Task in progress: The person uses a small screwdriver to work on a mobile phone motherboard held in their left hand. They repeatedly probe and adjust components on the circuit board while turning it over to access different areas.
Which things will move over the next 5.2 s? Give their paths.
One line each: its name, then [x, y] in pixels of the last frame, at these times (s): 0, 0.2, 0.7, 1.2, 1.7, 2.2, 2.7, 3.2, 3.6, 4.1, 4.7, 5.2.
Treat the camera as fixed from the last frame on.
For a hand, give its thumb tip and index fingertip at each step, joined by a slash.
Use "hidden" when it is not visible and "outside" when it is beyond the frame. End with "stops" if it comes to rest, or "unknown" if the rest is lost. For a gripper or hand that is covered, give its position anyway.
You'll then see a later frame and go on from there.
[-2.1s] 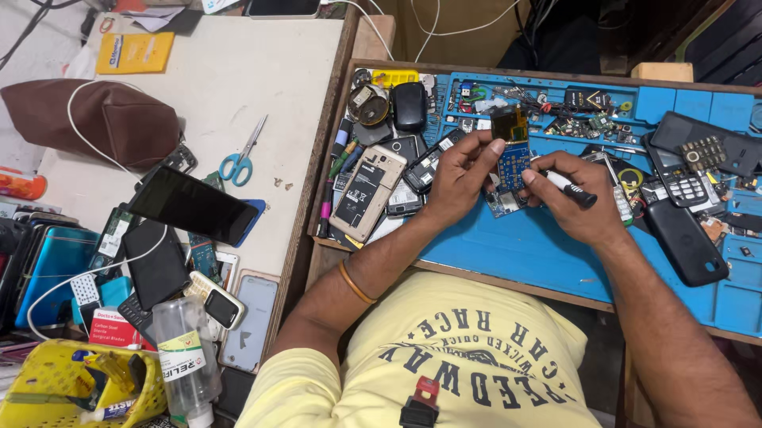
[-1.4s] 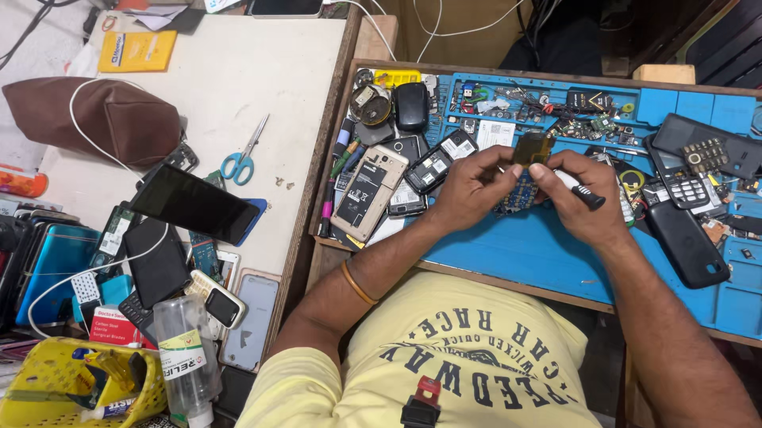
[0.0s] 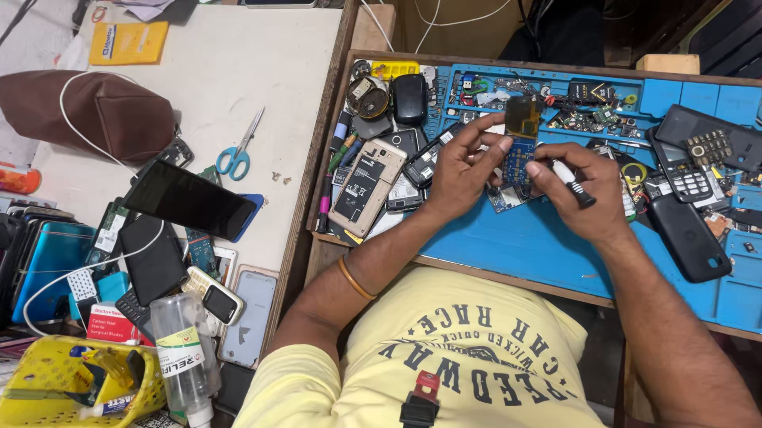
narrow blue phone circuit board with black end: [519, 147] [523, 147] [516, 150] [490, 138] [494, 135] [505, 134] [509, 136] [511, 138] [508, 134] [518, 139] [510, 129] [504, 123]
small black and white screwdriver: [564, 174] [562, 173] [555, 183] [569, 189] [554, 190] [556, 190] [564, 184] [568, 185] [576, 184] [572, 181] [561, 180] [576, 176]
left hand: [504, 148]/[505, 117] [520, 159]/[521, 125] [523, 166]/[513, 131] [474, 121]/[504, 121] [479, 125]/[496, 109] [494, 140]/[492, 114] [496, 142]/[500, 119] [499, 145]/[504, 119] [496, 144]/[499, 113] [505, 150]/[510, 117] [498, 145]/[497, 105] [491, 140]/[489, 102]
right hand: [535, 169]/[533, 158] [536, 165]/[543, 152] [531, 173]/[538, 162] [556, 183]/[540, 158] [541, 186]/[537, 156] [536, 179]/[532, 160] [543, 173]/[541, 156] [546, 171]/[543, 155] [554, 167]/[551, 152] [548, 166]/[544, 151] [540, 171]/[537, 151] [555, 161]/[551, 146]

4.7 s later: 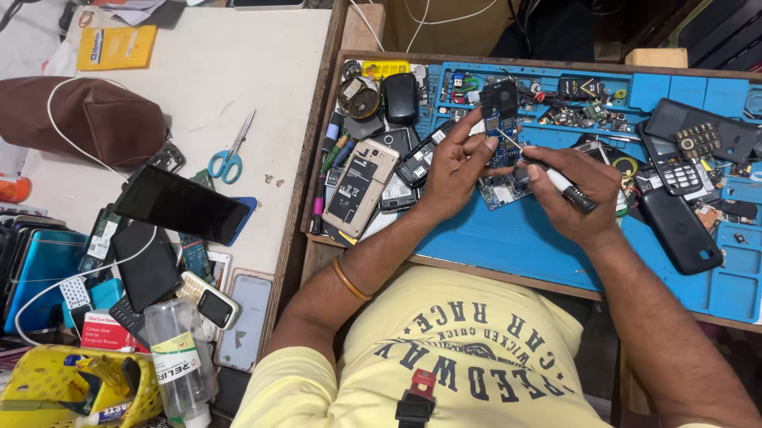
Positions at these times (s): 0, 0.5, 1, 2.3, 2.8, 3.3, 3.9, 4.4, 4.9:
narrow blue phone circuit board with black end: [501, 126] [495, 120] [485, 113] [494, 115] [486, 107] [492, 111] [479, 106] [470, 110] [480, 115]
left hand: [489, 142]/[488, 103] [483, 138]/[480, 100] [483, 137]/[466, 94] [486, 140]/[481, 104] [480, 131]/[486, 105] [484, 135]/[490, 110] [474, 125]/[474, 106] [477, 126]/[476, 108] [488, 137]/[488, 112]
right hand: [532, 167]/[529, 148] [546, 157]/[542, 142] [533, 168]/[537, 144] [543, 165]/[543, 146] [529, 176]/[531, 156] [536, 165]/[535, 144] [533, 168]/[534, 151] [529, 173]/[532, 155] [525, 175]/[527, 154]

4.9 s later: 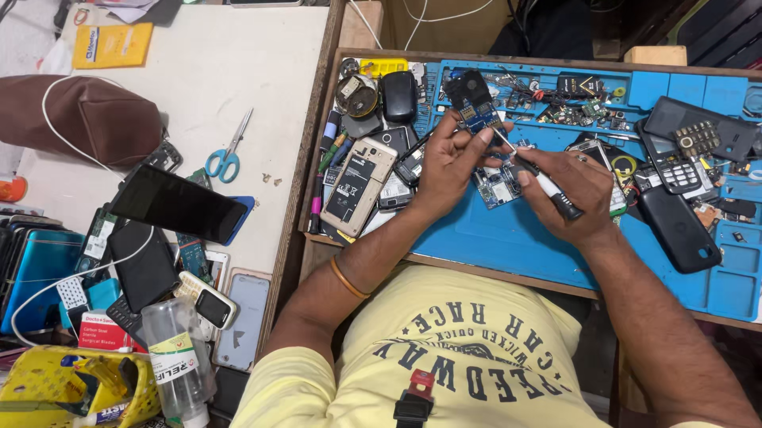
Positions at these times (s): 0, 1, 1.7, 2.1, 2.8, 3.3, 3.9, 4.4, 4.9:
narrow blue phone circuit board with black end: [477, 113] [473, 109] [475, 106] [477, 108] [477, 110] [485, 111] [528, 171] [515, 143] [512, 142]
small black and white screwdriver: [542, 178] [545, 179] [545, 174] [543, 176] [549, 175] [615, 165] [583, 162] [569, 157] [565, 159]
left hand: [485, 135]/[485, 110] [485, 131]/[479, 113] [488, 135]/[483, 110] [489, 136]/[486, 109] [486, 136]/[485, 113] [477, 136]/[479, 106] [515, 181]/[535, 145] [487, 134]/[493, 115] [494, 145]/[494, 116]
right hand: [523, 173]/[524, 152] [525, 171]/[526, 151] [525, 168]/[528, 148] [522, 171]/[524, 150] [529, 168]/[526, 147] [597, 136]/[583, 133] [566, 153]/[572, 136] [549, 146]/[555, 134] [544, 147]/[551, 135]

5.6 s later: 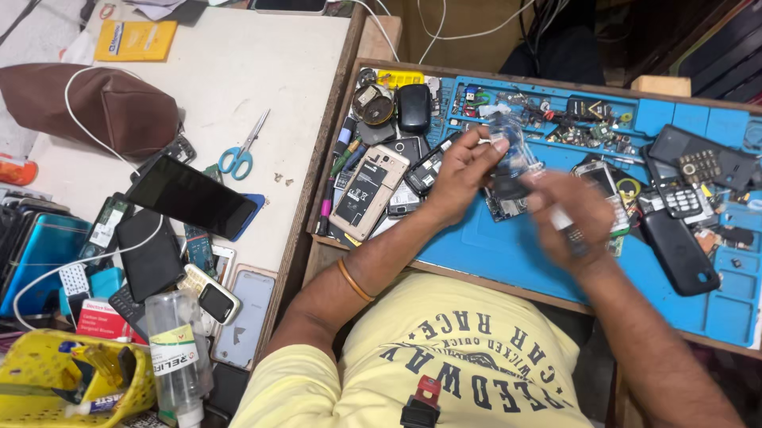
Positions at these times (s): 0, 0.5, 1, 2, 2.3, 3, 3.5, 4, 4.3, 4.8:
narrow blue phone circuit board with black end: [508, 156] [577, 58] [555, 28] [527, 160] [526, 166] [510, 151] [509, 146] [522, 160] [515, 155] [519, 155]
small black and white screwdriver: [560, 218] [376, 301] [403, 302] [574, 204] [569, 199] [589, 195] [581, 195] [566, 195] [551, 204] [567, 199]
left hand: [502, 145]/[504, 140] [577, 43]/[580, 43] [556, 23]/outside [521, 173]/[520, 117] [520, 178]/[525, 123] [508, 159]/[505, 111] [507, 158]/[497, 105] [517, 173]/[516, 119] [513, 168]/[509, 109] [518, 171]/[511, 112]
right hand: [529, 188]/[531, 176] [359, 313]/[342, 295] [381, 317]/[367, 310] [550, 191]/[554, 172] [547, 187]/[550, 167] [569, 177]/[571, 164] [560, 185]/[564, 164] [547, 189]/[551, 169] [538, 196]/[538, 178] [552, 189]/[552, 172]

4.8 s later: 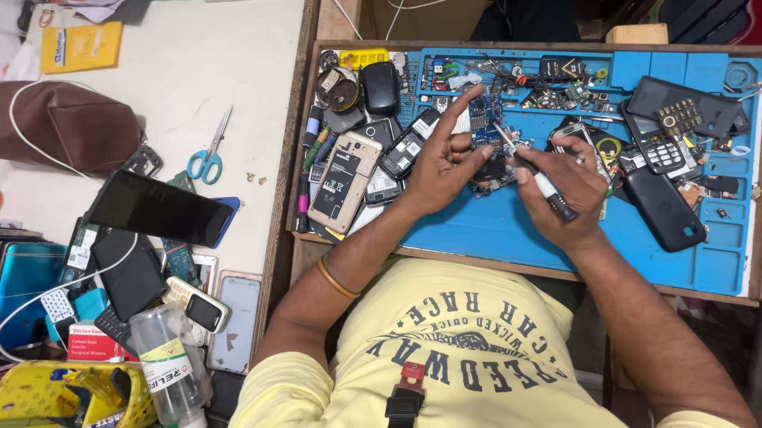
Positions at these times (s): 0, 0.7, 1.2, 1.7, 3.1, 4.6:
narrow blue phone circuit board with black end: [488, 136] [476, 128] [473, 124] [477, 127] [473, 124] [494, 126]
left hand: [489, 153]/[476, 91] [478, 143]/[463, 86] [475, 139]/[453, 79] [480, 143]/[461, 82] [471, 137]/[461, 90] [487, 155]/[476, 90]

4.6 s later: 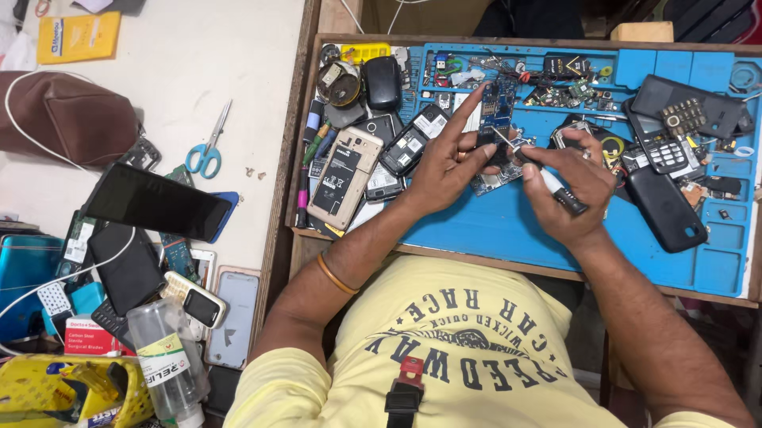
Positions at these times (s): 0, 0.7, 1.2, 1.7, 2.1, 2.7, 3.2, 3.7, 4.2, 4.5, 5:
narrow blue phone circuit board with black end: [497, 121] [481, 111] [482, 108] [473, 101] [471, 96] [482, 106] [485, 105] [489, 105] [486, 110] [497, 112] [502, 143]
small black and white screwdriver: [545, 175] [545, 175] [540, 181] [543, 178] [540, 177] [546, 177] [545, 177] [552, 173] [564, 175] [567, 165] [570, 161]
left hand: [489, 151]/[479, 85] [479, 140]/[462, 84] [479, 137]/[466, 83] [468, 127]/[457, 84] [475, 131]/[472, 98] [484, 139]/[492, 118] [484, 140]/[492, 116] [486, 142]/[494, 116] [483, 141]/[494, 118] [484, 143]/[490, 132] [492, 150]/[491, 146]
right hand: [526, 169]/[527, 151] [527, 167]/[528, 150] [522, 172]/[523, 156] [523, 173]/[530, 153] [521, 171]/[530, 152] [523, 171]/[533, 151] [523, 171]/[531, 152] [531, 163]/[535, 149] [542, 160]/[543, 148] [546, 156]/[550, 140] [543, 153]/[554, 142]

